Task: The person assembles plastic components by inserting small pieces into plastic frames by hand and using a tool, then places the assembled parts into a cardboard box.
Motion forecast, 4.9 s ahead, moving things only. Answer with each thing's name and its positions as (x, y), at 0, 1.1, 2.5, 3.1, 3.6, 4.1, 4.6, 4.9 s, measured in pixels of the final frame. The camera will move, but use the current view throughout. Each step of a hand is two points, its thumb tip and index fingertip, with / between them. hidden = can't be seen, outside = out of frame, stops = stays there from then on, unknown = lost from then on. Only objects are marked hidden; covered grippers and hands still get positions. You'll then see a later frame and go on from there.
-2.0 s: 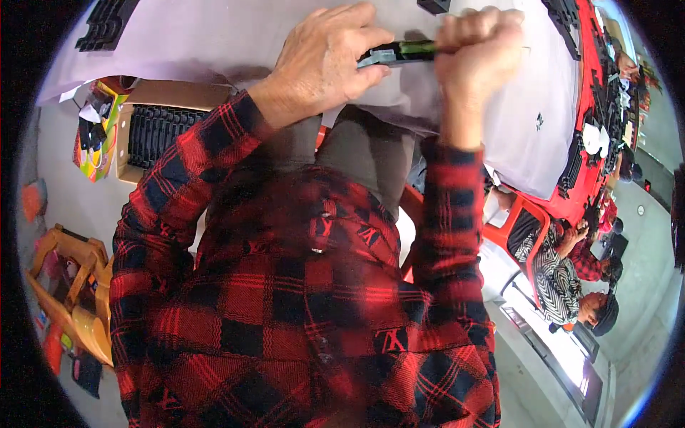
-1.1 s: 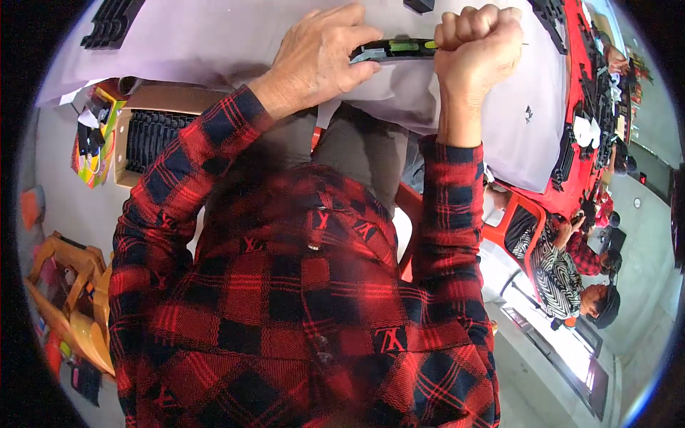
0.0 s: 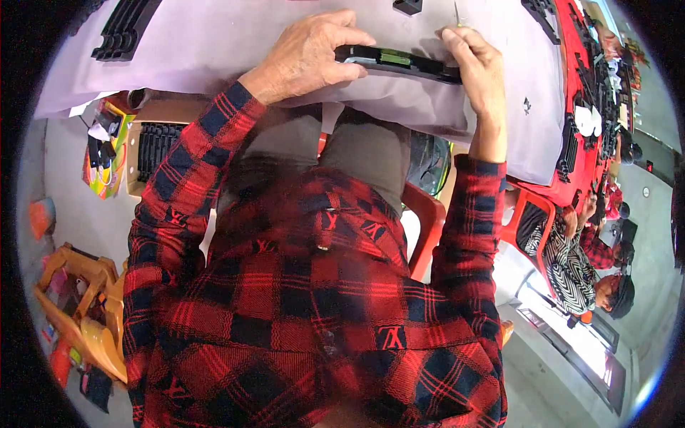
black plastic frame with green vial: (394, 61) (385, 59) (383, 57) (385, 59) (382, 55) (371, 51) stops
left hand: (356, 67)/(368, 43) (343, 60)/(358, 31) (346, 64)/(353, 34) (351, 65)/(357, 34) (366, 55)/(380, 44) (385, 47)/(388, 44) (376, 35)/(376, 34) (371, 38)/(371, 28)
right hand: (445, 36)/(443, 32) (396, 85)/(411, 62) (401, 80)/(422, 60) (404, 81)/(424, 61) (407, 76)/(423, 57) (355, 69)/(376, 38) (334, 66)/(371, 35) (346, 61)/(374, 30)

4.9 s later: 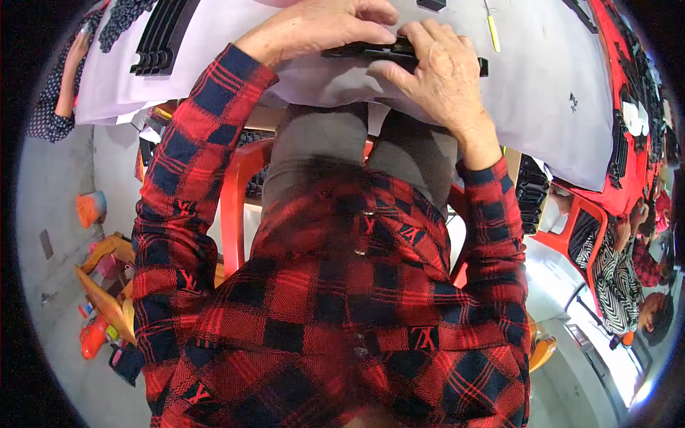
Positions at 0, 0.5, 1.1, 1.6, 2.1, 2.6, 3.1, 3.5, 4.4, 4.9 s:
yellow-handled hook tool: (492, 24) (492, 24) (503, 38) (462, 37) (435, 35) (435, 36) (435, 33) (433, 35) (442, 35) (438, 31)
left hand: (396, 39)/(398, 29) (384, 62)/(389, 25) (387, 70)/(382, 38) (391, 73)/(382, 40) (396, 75)/(386, 41) (395, 72)/(386, 38) (394, 71)/(385, 42) (394, 71)/(386, 42) (396, 70)/(387, 38) (395, 68)/(388, 36)
right hand: (378, 64)/(401, 31) (494, 14)/(496, 15) (496, 19)/(495, 16) outside/(514, 25) outside/(469, 21) outside/(469, 24) outside/(476, 20) outside/(460, 22) outside/(482, 29) outside/(469, 21)

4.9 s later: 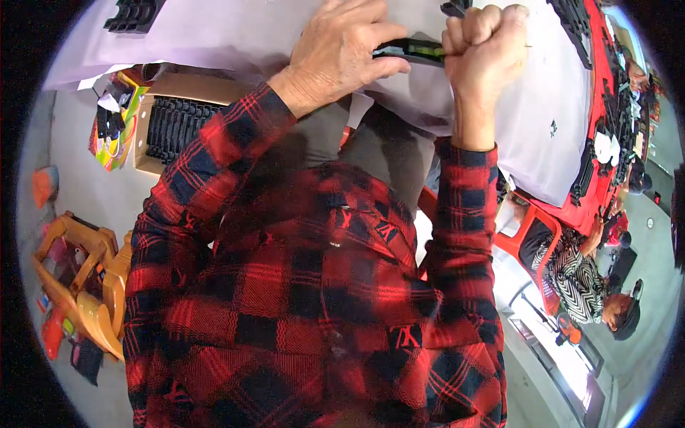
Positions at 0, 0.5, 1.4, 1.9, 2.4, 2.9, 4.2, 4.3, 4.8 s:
black plastic frame with green vial: (423, 51) (425, 52) (409, 48) (427, 54) (422, 53) (391, 48) stops
yellow-handled hook tool: (471, 49) (473, 51) (443, 45) (539, 73) (503, 62) stops
small black plastic insert: hidden hidden hidden hidden hidden hidden (396, 18) (404, 24) (482, 65)
left hand: (403, 68)/(405, 34) (403, 68)/(405, 36) (398, 56)/(403, 33) (398, 65)/(396, 37) (385, 69)/(388, 29) (366, 14)/(346, 16) (380, 15)/(380, 25) (385, 23)/(383, 32) (403, 66)/(413, 18)
right hand: (528, 11)/(495, 45) (529, 14)/(493, 46) outside/(489, 30) (559, 25)/(544, 34) outside outside (410, 30)/(421, 14) (411, 36)/(418, 27) (479, 66)/(477, 70)

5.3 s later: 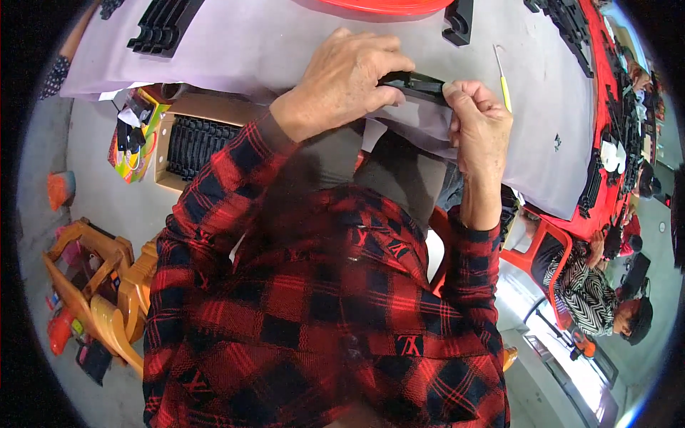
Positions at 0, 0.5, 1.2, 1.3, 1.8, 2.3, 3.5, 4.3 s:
small black plastic insert: (432, 87) (428, 90) (435, 93) (437, 93) (433, 92) (431, 93) (415, 88) (410, 90)
left hand: (394, 98)/(403, 70) (395, 96)/(401, 68) (391, 94)/(403, 74) (391, 98)/(407, 82) (382, 101)/(411, 89) (381, 101)/(409, 91) (382, 98)/(400, 85) (379, 96)/(401, 88)
right hand: (448, 86)/(446, 93) (446, 90)/(443, 99) (453, 96)/(452, 107) (453, 95)/(454, 108) (446, 95)/(447, 105) (440, 109)/(442, 105) (420, 110)/(423, 95) (422, 111)/(416, 94)

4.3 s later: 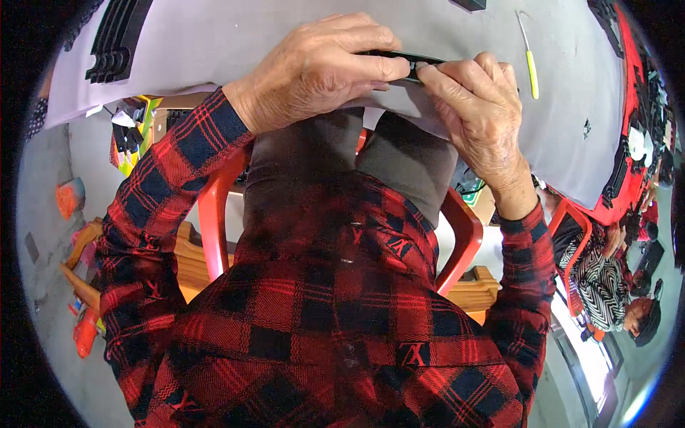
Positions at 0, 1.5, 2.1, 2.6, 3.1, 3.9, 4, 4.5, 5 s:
black plastic frame with green vial: (414, 66) (433, 69) (447, 73) stops
small black plastic insert: (414, 70) hidden (451, 73) hidden hidden hidden hidden hidden hidden
left hand: (376, 78)/(402, 68) (399, 81)/(424, 61) (407, 87)/(435, 77) (409, 87)/(443, 80) (400, 89)/(446, 80) (403, 84)/(448, 76) (404, 84)/(447, 76) (408, 87)/(444, 81) (412, 88)/(440, 83)
right hand: (431, 95)/(422, 75) (452, 91)/(444, 62) (471, 74)/(474, 66) (459, 73)/(460, 71) (457, 73)/(457, 71) (460, 72)/(457, 71) (458, 70)/(457, 72) (455, 70)/(453, 72) (456, 72)/(462, 73)

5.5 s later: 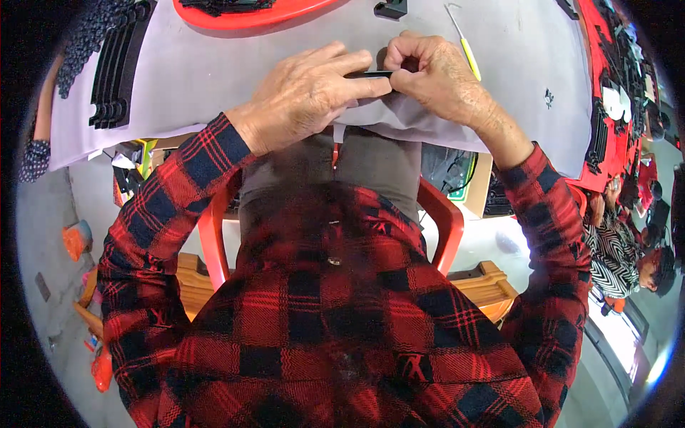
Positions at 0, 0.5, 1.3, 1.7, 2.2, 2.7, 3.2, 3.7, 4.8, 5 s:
black plastic frame with green vial: (383, 77) (383, 76) (384, 79) (383, 80) (383, 83) (385, 81) (377, 80) (369, 85) (361, 88) (362, 88)
left hand: (354, 99)/(381, 89) (353, 100)/(385, 86) (348, 101)/(384, 82) (351, 100)/(383, 85) (348, 105)/(383, 86) (348, 103)/(383, 86) (343, 100)/(374, 80) (358, 105)/(362, 60) (341, 92)/(349, 81) (344, 94)/(347, 86)
right hand: (395, 77)/(400, 73) (394, 73)/(397, 69) (397, 74)/(393, 71) (397, 79)/(394, 72) (392, 80)/(390, 71) (390, 76)/(390, 69) (392, 72)/(391, 65) (404, 65)/(390, 60) (397, 61)/(383, 56) (397, 61)/(384, 57)

